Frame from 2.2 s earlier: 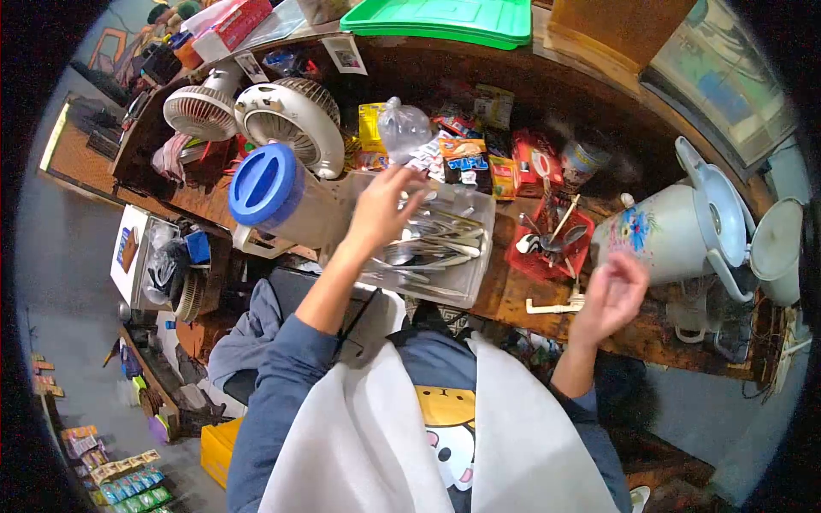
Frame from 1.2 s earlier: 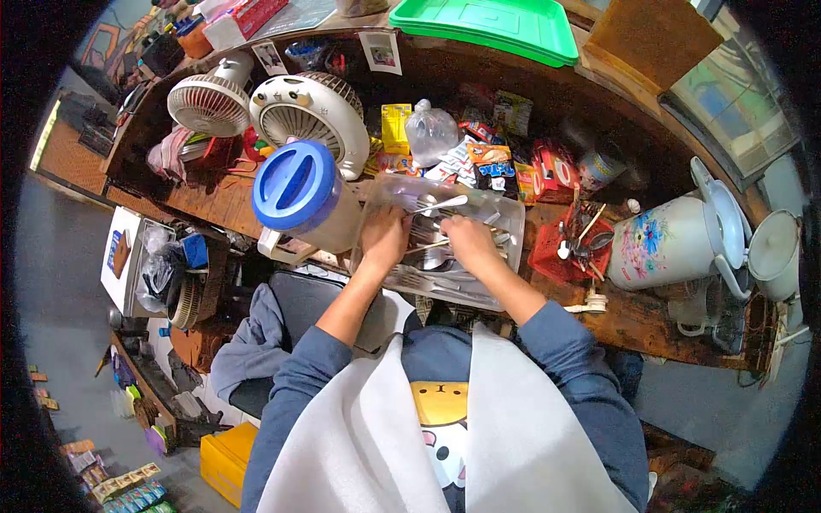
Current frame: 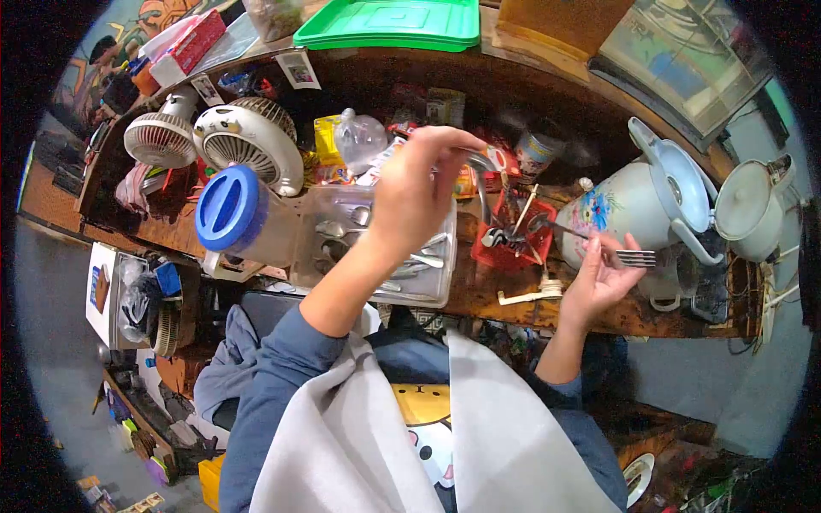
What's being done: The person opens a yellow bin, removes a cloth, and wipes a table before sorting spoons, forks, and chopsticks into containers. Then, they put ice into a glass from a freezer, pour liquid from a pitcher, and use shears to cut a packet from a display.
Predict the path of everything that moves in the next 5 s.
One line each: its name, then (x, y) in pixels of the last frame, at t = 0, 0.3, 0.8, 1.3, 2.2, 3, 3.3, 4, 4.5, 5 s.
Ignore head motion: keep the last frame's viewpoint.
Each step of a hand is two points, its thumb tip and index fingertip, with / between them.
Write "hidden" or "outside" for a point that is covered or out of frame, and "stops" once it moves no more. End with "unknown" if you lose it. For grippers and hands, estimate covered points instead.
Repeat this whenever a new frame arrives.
metal fork: (608, 250) (576, 236) hidden hidden hidden hidden hidden hidden hidden hidden
metal spoon: (480, 186) (536, 213) hidden hidden hidden hidden hidden hidden hidden hidden
metal spoon: hidden hidden hidden hidden (407, 251) (609, 251) (555, 235) hidden hidden hidden
metal spoon: hidden hidden hidden hidden (340, 249) (503, 197) hidden hidden hidden hidden
left hand: (458, 149)/(456, 139) (536, 190)/(545, 179) (511, 213)/(515, 208) (327, 243)/(328, 235) (318, 241)/(319, 229) (467, 176)/(483, 174) (533, 234)/(543, 225) (324, 245)/(322, 231) (328, 255)/(329, 248) (311, 226)/(307, 222)
right hand: (598, 241)/(628, 235) (569, 237)/(588, 222) (536, 233)/(543, 227) (428, 256)/(422, 248) (434, 265)/(432, 252) (595, 243)/(602, 240) (549, 234)/(561, 221) (418, 268)/(413, 255) (386, 240)/(384, 237) (419, 235)/(423, 218)

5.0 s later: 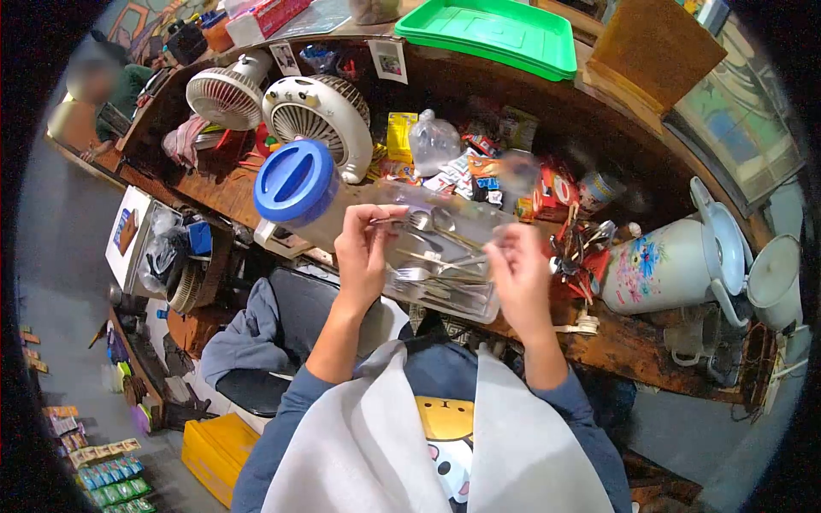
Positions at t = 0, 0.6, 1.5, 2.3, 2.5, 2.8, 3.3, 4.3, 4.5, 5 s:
metal spoon: (408, 231) (584, 228) hidden hidden hidden hidden hidden hidden hidden hidden
metal spoon: (512, 199) (631, 280) hidden hidden hidden hidden hidden hidden hidden hidden
wooden chopstick: (437, 259) (437, 259) (437, 259) (423, 257) (427, 240) (478, 252) (647, 335) hidden hidden hidden
metal spoon: hidden hidden hidden hidden hidden (392, 252) (462, 211) hidden hidden hidden
left hand: (386, 218)/(383, 213) (578, 226)/(588, 217) (424, 237)/(422, 218) (375, 258)/(375, 259) (378, 251)/(379, 247) (372, 238)/(374, 234) (454, 193)/(440, 176) (590, 254)/(585, 238) (568, 263)/(575, 250) (420, 256)/(416, 242)
right hand: (491, 250)/(498, 234) (611, 270)/(603, 265) (607, 285)/(643, 249) (443, 268)/(441, 257) (444, 256)/(445, 247) (476, 253)/(481, 251) (664, 332)/(667, 321) (608, 251)/(609, 242) (632, 247)/(621, 238) (463, 274)/(462, 261)

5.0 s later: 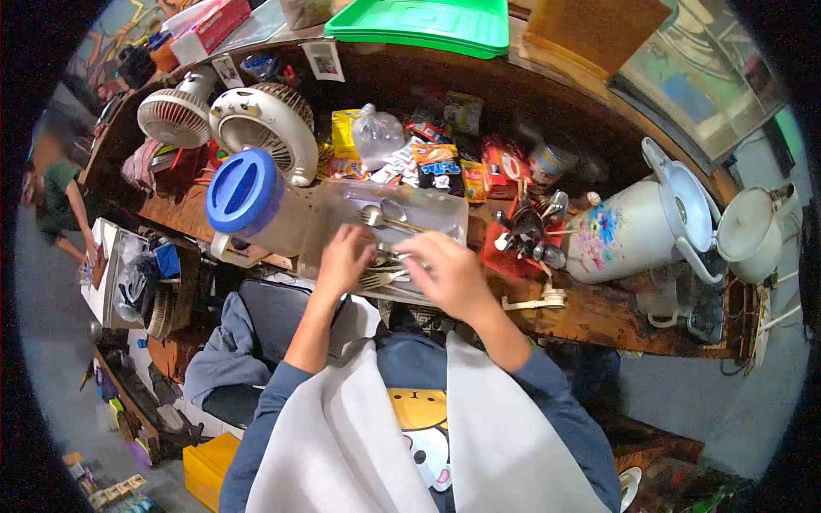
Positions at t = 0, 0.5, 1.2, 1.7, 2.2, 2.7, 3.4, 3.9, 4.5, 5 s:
metal spoon: hidden hidden hidden (361, 238) (411, 195) (547, 207) hidden hidden hidden hidden
metal fork: hidden hidden hidden (432, 225) (592, 239) (591, 241) (567, 230) (569, 235) hidden hidden
left hand: (373, 249)/(367, 236) (377, 268)/(376, 248) (362, 238)/(360, 230) (339, 227)/(342, 220) (382, 183)/(388, 164) (529, 215)/(546, 208) (539, 228)/(541, 206) (538, 223)/(541, 207) (511, 218)/(514, 199) (351, 222)/(350, 205)
right hand: (409, 261)/(406, 249) (411, 238)/(402, 231) (398, 226)/(398, 221) (436, 221)/(438, 216) (588, 237)/(626, 228) (583, 240)/(600, 233) (567, 235)/(574, 229) (574, 239)/(578, 229) (554, 239)/(557, 231) (423, 236)/(417, 226)

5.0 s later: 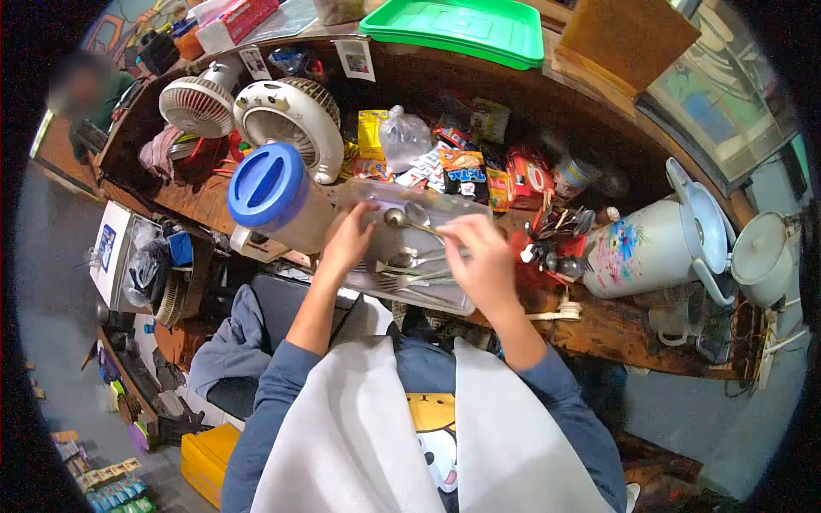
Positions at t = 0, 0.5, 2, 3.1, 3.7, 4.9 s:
gold-colored spoon: (413, 224) hidden (434, 206) hidden hidden hidden
metal spoon: (423, 218) hidden (638, 275) hidden hidden hidden
left hand: (375, 224)/(375, 207) (388, 238)/(392, 213) (436, 208)/(430, 195) (378, 256)/(375, 237) (382, 278)/(383, 249) (371, 184)/(377, 187)
right hand: (450, 243)/(445, 233) (426, 230)/(435, 217) (633, 263)/(644, 270) (504, 316)/(509, 310) (416, 259)/(416, 253) (520, 272)/(529, 263)

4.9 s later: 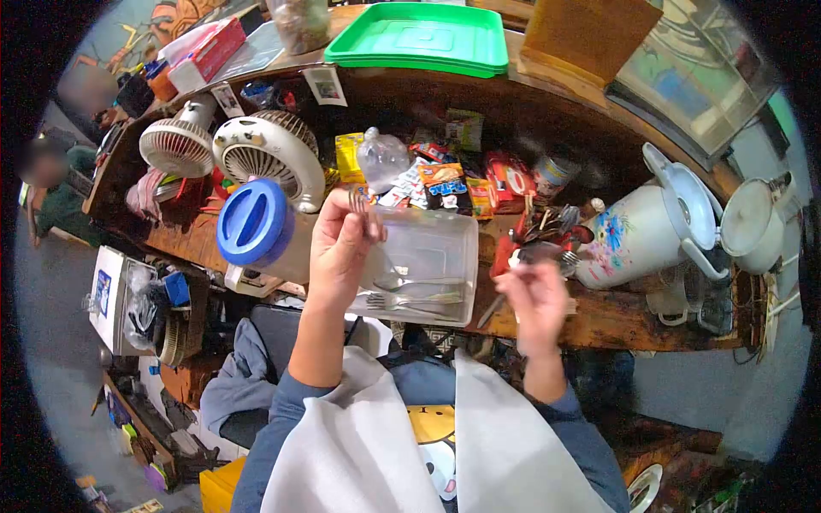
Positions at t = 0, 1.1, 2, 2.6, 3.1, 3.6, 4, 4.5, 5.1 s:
metal spoon: hidden hidden (403, 254) (557, 296) (594, 280) hidden hidden hidden hidden
metal fork: hidden hidden (380, 284) (392, 237) (547, 222) hidden hidden hidden hidden
left hand: (351, 216)/(357, 216) (454, 244)/(453, 221) (367, 286)/(363, 273) (354, 220)/(352, 216) (536, 214)/(539, 210) (554, 233)/(555, 226) (496, 250)/(505, 223) (369, 305)/(368, 288) (363, 290)/(362, 282)
right hand: (508, 280)/(516, 270) (537, 297)/(541, 292) (419, 268)/(426, 262) (552, 286)/(546, 272) (627, 269)/(623, 262) (584, 240)/(585, 232) (592, 248)/(604, 232) (406, 301)/(407, 283) (409, 284)/(415, 279)

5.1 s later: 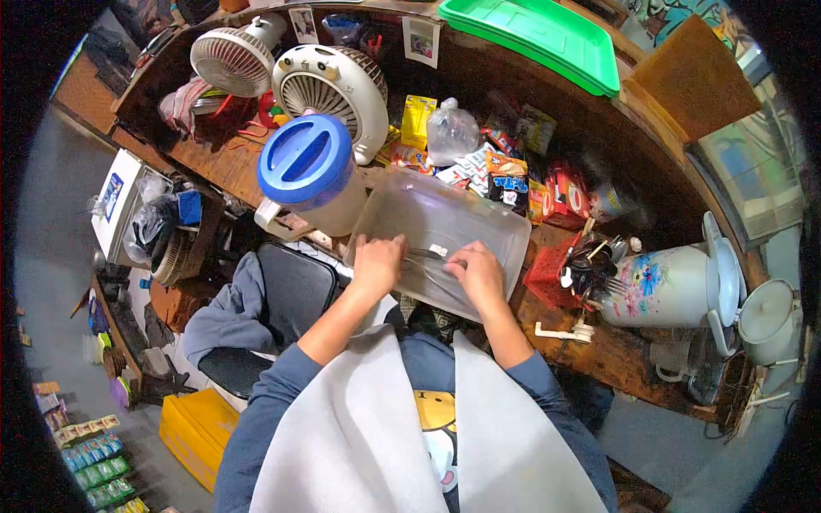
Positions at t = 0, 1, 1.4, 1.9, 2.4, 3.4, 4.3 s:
metal fork: (413, 263) (483, 267) (566, 261) (633, 275) hidden hidden hidden
metal fork: (434, 256) (543, 290) (623, 332) (646, 310) hidden hidden hidden
metal fork: hidden hidden (505, 319) (505, 319) (505, 319) hidden (690, 300)
left hand: (397, 260)/(398, 251) (469, 227)/(473, 220) (547, 227)/(551, 232) (622, 252)/(632, 262) (588, 281)/(613, 276) (387, 260)/(392, 256) (642, 268)/(658, 269)
right hand: (447, 268)/(454, 264) (552, 290)/(549, 285) (633, 337)/(645, 332) (660, 316)/(665, 311) (614, 306)/(627, 280) (442, 291)/(447, 279) (621, 270)/(628, 268)

